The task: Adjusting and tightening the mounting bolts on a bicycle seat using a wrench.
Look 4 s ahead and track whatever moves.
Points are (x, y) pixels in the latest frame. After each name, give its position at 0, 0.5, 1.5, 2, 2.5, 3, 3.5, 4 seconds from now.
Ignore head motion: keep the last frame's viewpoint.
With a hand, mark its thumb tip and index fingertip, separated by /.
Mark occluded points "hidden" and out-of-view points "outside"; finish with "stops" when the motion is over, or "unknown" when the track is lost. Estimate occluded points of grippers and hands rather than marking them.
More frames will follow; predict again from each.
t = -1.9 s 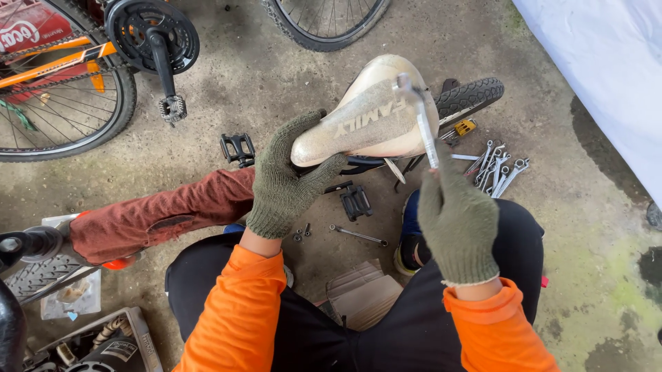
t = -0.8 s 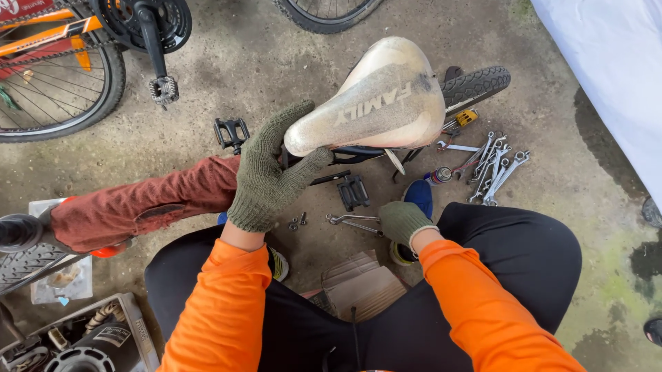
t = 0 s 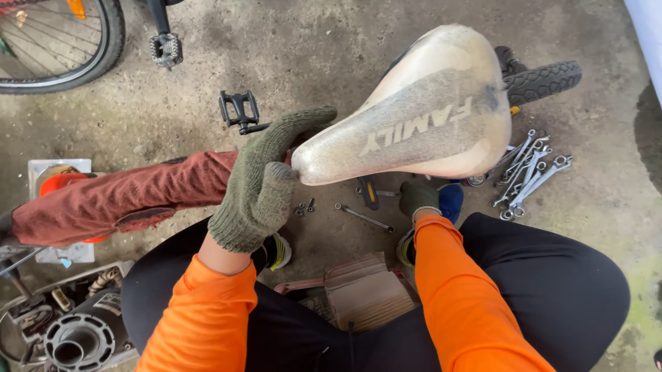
small black bicycle with white saddle: (279, 170) (274, 173) (237, 111) (245, 114) (251, 117) (256, 132) (254, 153) (260, 168)
left hand: (288, 163)/(323, 113) (292, 160)/(313, 116) (258, 140)/(247, 104) (252, 139)/(245, 108) (257, 141)/(251, 108) (256, 145)/(253, 113) (259, 149)/(252, 125) (274, 170)/(270, 148)
right hand: (402, 200)/(403, 188) (367, 216)/(366, 210) (303, 219)/(301, 211) (327, 234)/(324, 228) (349, 241)/(346, 235) (322, 208)/(319, 205) (311, 199)/(311, 197) (316, 218)/(313, 206)

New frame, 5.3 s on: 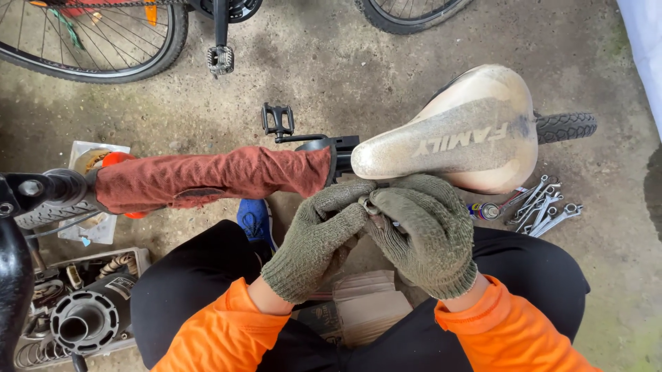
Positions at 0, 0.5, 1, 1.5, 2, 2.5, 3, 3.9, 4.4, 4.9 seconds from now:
small metal nut and washer: (369, 206) (364, 201) (363, 200) (371, 209) (361, 206) (359, 198) (362, 186) (378, 185) (379, 190) (355, 180)
left hand: (366, 205)/(373, 185) (362, 210)/(366, 189) (366, 206)/(366, 186) (359, 210)/(374, 195) (357, 210)/(367, 195) (352, 203)/(359, 195) (358, 192)/(366, 175) (373, 190)/(374, 181) (378, 189)/(377, 172) (345, 179)/(357, 168)
right hand: (368, 211)/(377, 198) (365, 214)/(365, 191) (370, 220)/(363, 190) (369, 219)/(375, 197) (369, 214)/(371, 197) (364, 211)/(366, 193) (369, 193)/(370, 178) (381, 197)/(385, 183) (383, 195)/(378, 183) (379, 203)/(377, 188)

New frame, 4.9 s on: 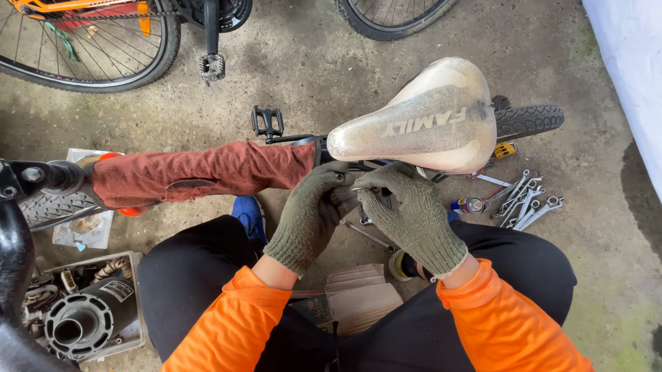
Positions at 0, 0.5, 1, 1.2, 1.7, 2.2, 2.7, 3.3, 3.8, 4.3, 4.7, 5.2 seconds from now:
old toothbrush: (421, 173) (421, 173) (421, 173) (421, 173) (418, 176) (412, 191) (402, 214) (361, 228) (359, 223) (356, 220) stops
small metal nut and washer: (341, 178) (356, 182) (363, 178) (362, 180) (355, 176) (356, 179) (333, 204) (339, 210) (335, 204) (332, 200) (331, 198) (329, 194)
left hand: (332, 178)/(344, 168) (338, 185)/(350, 186) (361, 184)/(367, 171) (361, 182)/(371, 178) (348, 176)/(354, 179) (349, 180)/(358, 179) (321, 202)/(338, 219) (343, 214)/(351, 228) (336, 207)/(343, 224) (339, 204)/(343, 224) (332, 201)/(342, 215) (326, 200)/(333, 212)
right hand: (364, 198)/(361, 184) (369, 190)/(360, 179) (375, 191)/(359, 178) (376, 186)/(360, 173) (408, 171)/(417, 169) (408, 176)/(414, 169) (406, 253)/(404, 215) (373, 267)/(370, 229) (374, 262)/(369, 224) (370, 260)/(366, 222) stops

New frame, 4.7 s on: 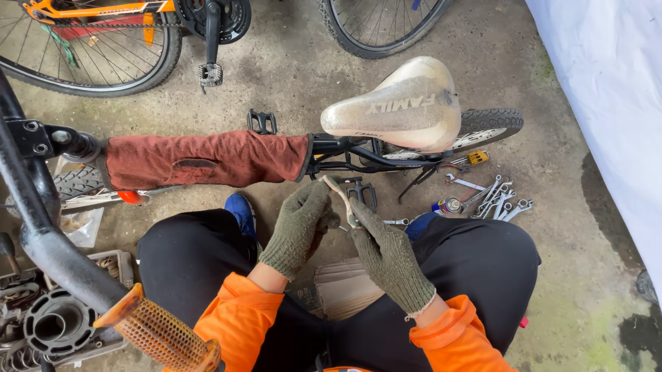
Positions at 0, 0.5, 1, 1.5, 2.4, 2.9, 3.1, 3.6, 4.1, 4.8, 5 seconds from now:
left hand: (324, 183)/(332, 197) (318, 182)/(324, 194) (322, 182)/(324, 201) (328, 184)/(332, 201) (312, 178)/(316, 189) (331, 184)/(336, 195) (320, 177)/(319, 191) (314, 175)/(309, 192) (315, 177)/(311, 191) (325, 182)/(322, 196) (317, 181)/(313, 192)

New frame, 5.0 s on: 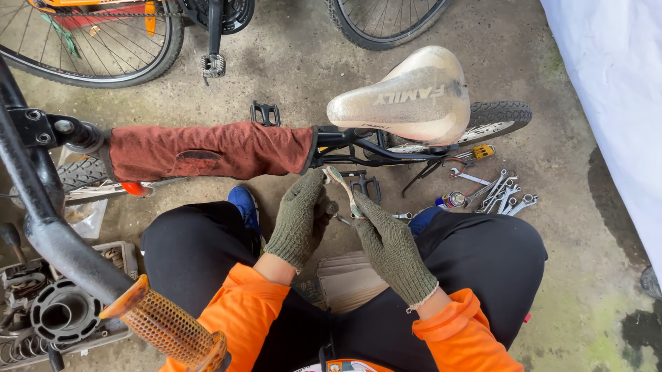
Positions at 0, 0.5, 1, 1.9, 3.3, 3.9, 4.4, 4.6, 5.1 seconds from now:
left hand: (321, 173)/(317, 184) (324, 178)/(325, 183) (319, 177)/(325, 179) (323, 176)/(329, 173) (322, 174)/(330, 167) (324, 176)/(331, 167) (320, 174)/(329, 166) (326, 177)/(336, 171) (317, 172)/(325, 162)

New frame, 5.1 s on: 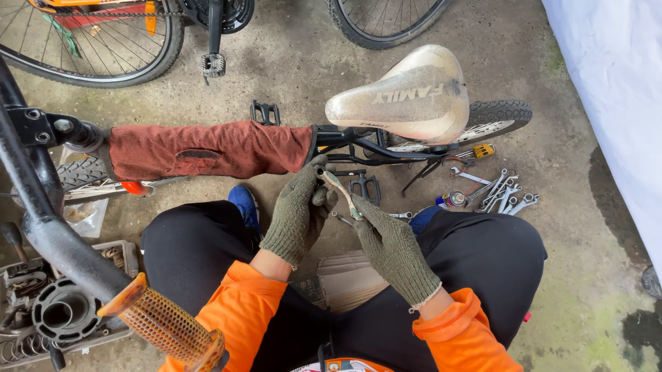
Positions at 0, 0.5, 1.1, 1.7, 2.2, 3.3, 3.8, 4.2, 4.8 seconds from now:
small metal nut and washer: (320, 172) (312, 164) (322, 173) (335, 179) (323, 177) (325, 173) (323, 170) (331, 174) (324, 167)
left hand: (316, 170)/(324, 161) (308, 159)/(315, 149) (319, 166)/(324, 156) (331, 178)/(337, 173) (319, 167)/(326, 160) (323, 175)/(327, 165) (322, 174)/(326, 162) (328, 178)/(334, 170) (319, 175)/(324, 163)
right hand: (360, 226)/(356, 198) (359, 227)/(355, 200) (358, 226)/(355, 199) (361, 223)/(357, 196) (360, 226)/(354, 198) (362, 223)/(357, 195) (348, 221)/(358, 202) stops

